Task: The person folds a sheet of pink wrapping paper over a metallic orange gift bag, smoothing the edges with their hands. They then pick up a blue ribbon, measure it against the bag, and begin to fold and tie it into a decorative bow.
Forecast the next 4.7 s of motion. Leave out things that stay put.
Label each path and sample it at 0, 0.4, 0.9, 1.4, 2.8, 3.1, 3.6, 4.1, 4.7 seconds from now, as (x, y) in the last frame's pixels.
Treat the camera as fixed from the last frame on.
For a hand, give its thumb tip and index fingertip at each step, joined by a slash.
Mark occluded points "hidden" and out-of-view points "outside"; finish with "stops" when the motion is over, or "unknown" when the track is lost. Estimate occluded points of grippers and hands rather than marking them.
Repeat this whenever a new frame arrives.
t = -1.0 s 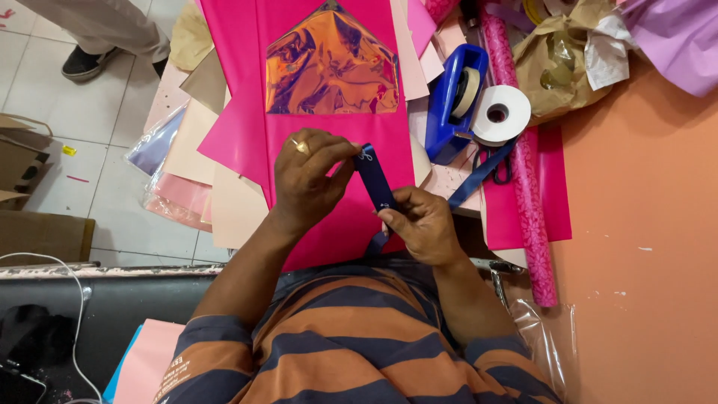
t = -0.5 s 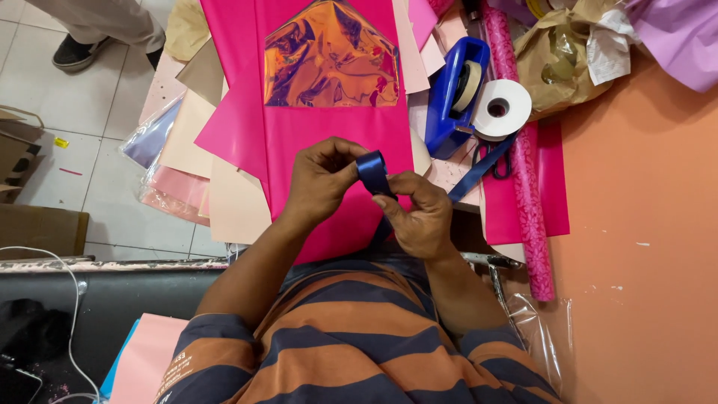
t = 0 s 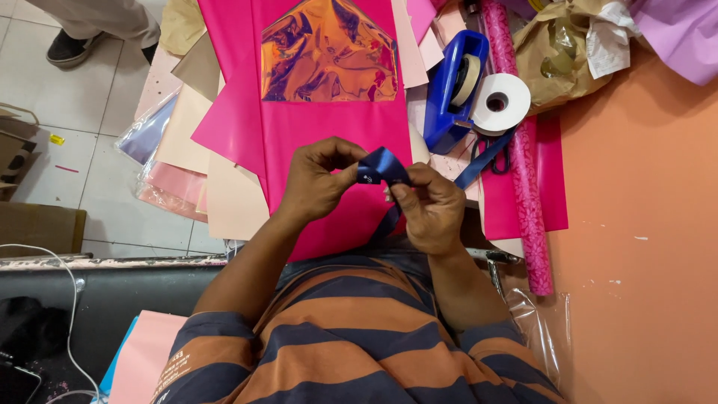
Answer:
navy blue satin ribbon: (383, 168) (381, 169) (377, 172) (383, 175) (381, 169) (373, 191) stops
left hand: (372, 165)/(366, 154) (378, 175)/(372, 165) (377, 176)/(372, 167) (375, 187)/(375, 173) (360, 177)/(364, 168) (364, 182)/(370, 174) (367, 184)/(369, 177) stops
right hand: (395, 186)/(394, 187) (400, 172)/(400, 175) (389, 176)/(386, 172) (393, 171)/(386, 175) (392, 184)/(393, 178) (383, 183)/(384, 175) (379, 186)/(378, 179) (379, 188)/(376, 182) (376, 183)/(385, 179)

